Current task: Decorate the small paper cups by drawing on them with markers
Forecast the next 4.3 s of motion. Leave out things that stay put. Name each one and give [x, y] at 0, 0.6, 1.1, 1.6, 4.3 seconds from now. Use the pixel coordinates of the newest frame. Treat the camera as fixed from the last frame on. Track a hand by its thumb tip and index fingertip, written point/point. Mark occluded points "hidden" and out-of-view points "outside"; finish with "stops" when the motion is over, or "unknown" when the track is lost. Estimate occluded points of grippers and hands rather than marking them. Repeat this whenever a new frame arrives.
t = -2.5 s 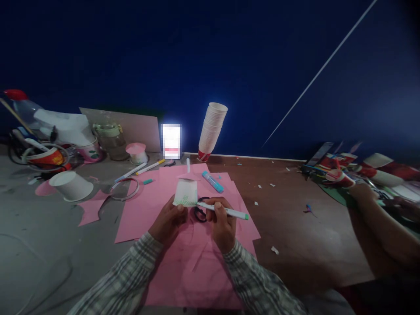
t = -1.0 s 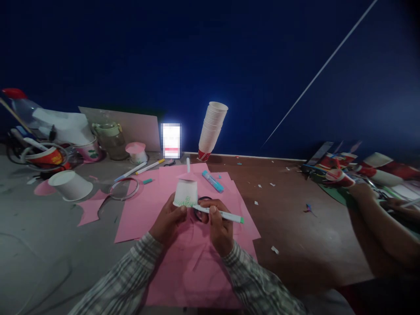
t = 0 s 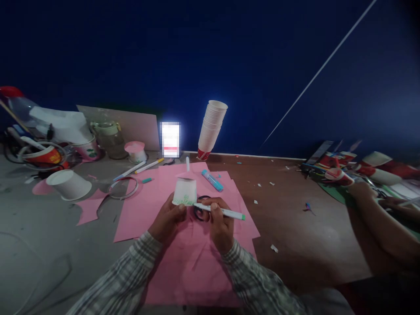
small white paper cup with pink base and green drawing: [185, 192] [185, 192] [185, 191] [184, 192] [170, 192]
left hand: [188, 204]/[186, 200] [188, 204]/[186, 200] [186, 202]/[184, 199] [188, 203]/[186, 198] [168, 195]/[177, 199]
right hand: [214, 201]/[201, 206] [216, 200]/[204, 203] [213, 201]/[201, 206] [217, 199]/[205, 203] [216, 203]/[207, 193]

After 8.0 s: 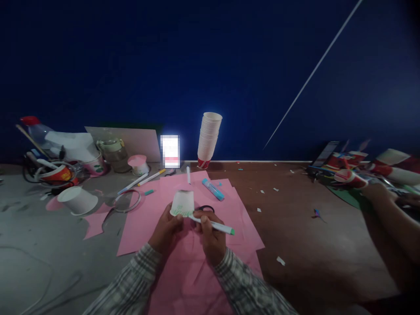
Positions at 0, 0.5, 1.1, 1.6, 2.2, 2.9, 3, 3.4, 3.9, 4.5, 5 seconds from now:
small white paper cup with pink base and green drawing: [182, 204] [183, 204] [183, 204] [182, 204] [182, 205] [183, 206] [183, 206] [170, 193] [181, 198] [177, 198] [177, 200]
white marker with green end: [213, 225] [214, 223] [210, 227] [214, 225] [219, 223] [214, 226] [215, 225] [217, 215] [206, 216] [197, 227] [194, 228]
left hand: [185, 214]/[182, 204] [187, 215]/[183, 203] [188, 215]/[182, 202] [187, 215]/[180, 200] [186, 216]/[179, 200] [190, 217]/[182, 199] [190, 217]/[182, 200] [169, 201]/[166, 211] [174, 207]/[185, 210] [174, 207]/[185, 210] unknown

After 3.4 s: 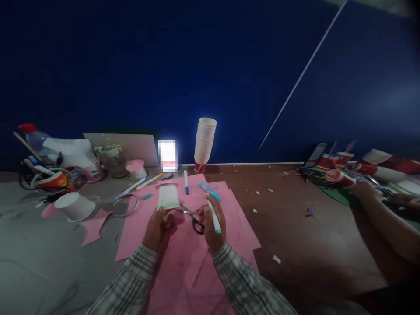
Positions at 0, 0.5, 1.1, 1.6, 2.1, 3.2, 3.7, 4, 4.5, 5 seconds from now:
small white paper cup with pink base and green drawing: [169, 196] [179, 201] [175, 201] [175, 203] [173, 201] [175, 214] stops
white marker with green end: [214, 216] [203, 218] [195, 229] [192, 229] [207, 220] [214, 226] [216, 229] [225, 217] [222, 217] [213, 222]
left hand: [168, 204]/[164, 214] [173, 209]/[184, 212] [173, 210]/[183, 212] unknown
right hand: [206, 207]/[203, 197] [191, 214]/[196, 199] [183, 228]/[184, 210] [182, 226]/[184, 212] [195, 215]/[201, 205] [200, 218]/[203, 211] [205, 218]/[202, 208] [221, 205]/[209, 218] [215, 205]/[210, 224] [208, 210]/[201, 228]

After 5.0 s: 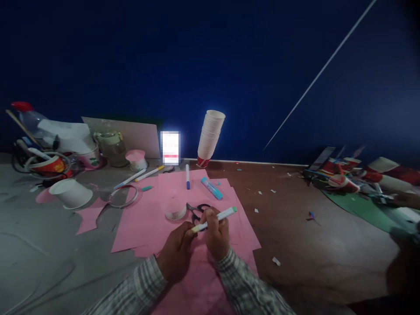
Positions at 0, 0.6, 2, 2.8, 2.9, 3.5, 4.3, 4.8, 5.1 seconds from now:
white marker with green end: [215, 220] [216, 214] hidden [189, 197] stops
white marker with blue end: [188, 177] [188, 177] [185, 169] [178, 212] [177, 219] [188, 229] [205, 216] [207, 215] [203, 216]
left hand: [194, 226]/[193, 241] [186, 231]/[194, 230] [182, 212]/[174, 201] [171, 233]/[170, 208] [182, 237]/[186, 214] [198, 234]/[195, 251] [202, 232]/[206, 231] [199, 233]/[198, 248] [199, 233]/[197, 250]
right hand: [210, 207]/[201, 225] [215, 198]/[208, 218] [183, 182]/[183, 173] [194, 219]/[189, 212] [189, 228]/[185, 222] [215, 234]/[195, 220] [202, 215]/[195, 230] [207, 211]/[200, 228] [204, 208]/[199, 226]

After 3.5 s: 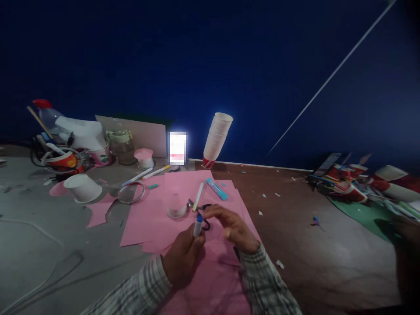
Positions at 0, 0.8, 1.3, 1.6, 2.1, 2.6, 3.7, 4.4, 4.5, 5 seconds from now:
small white paper cup with pink base and green drawing: [177, 205] [177, 205] [177, 205] [177, 205] [177, 205] [177, 205] [180, 200] [186, 196] [184, 195] [182, 195]
white marker with blue end: [198, 225] [214, 214] [217, 213] [214, 213] [216, 214] [245, 203] [197, 216] [208, 217] stops
left hand: [205, 231]/[202, 248] [209, 230]/[212, 230] [207, 230]/[204, 245] [206, 230]/[203, 247] [211, 230]/[215, 241] [221, 255]/[223, 278] [170, 211]/[172, 195] [182, 201]/[181, 198] [180, 198]/[181, 198] [172, 201]/[181, 205]
right hand: [223, 231]/[203, 218] [210, 213]/[202, 228] [215, 209]/[207, 225] [211, 207]/[206, 224] [211, 207]/[207, 223] [257, 188]/[243, 198] [188, 219]/[187, 212] [195, 217]/[197, 206] [194, 218]/[196, 208] [196, 216]/[197, 203]

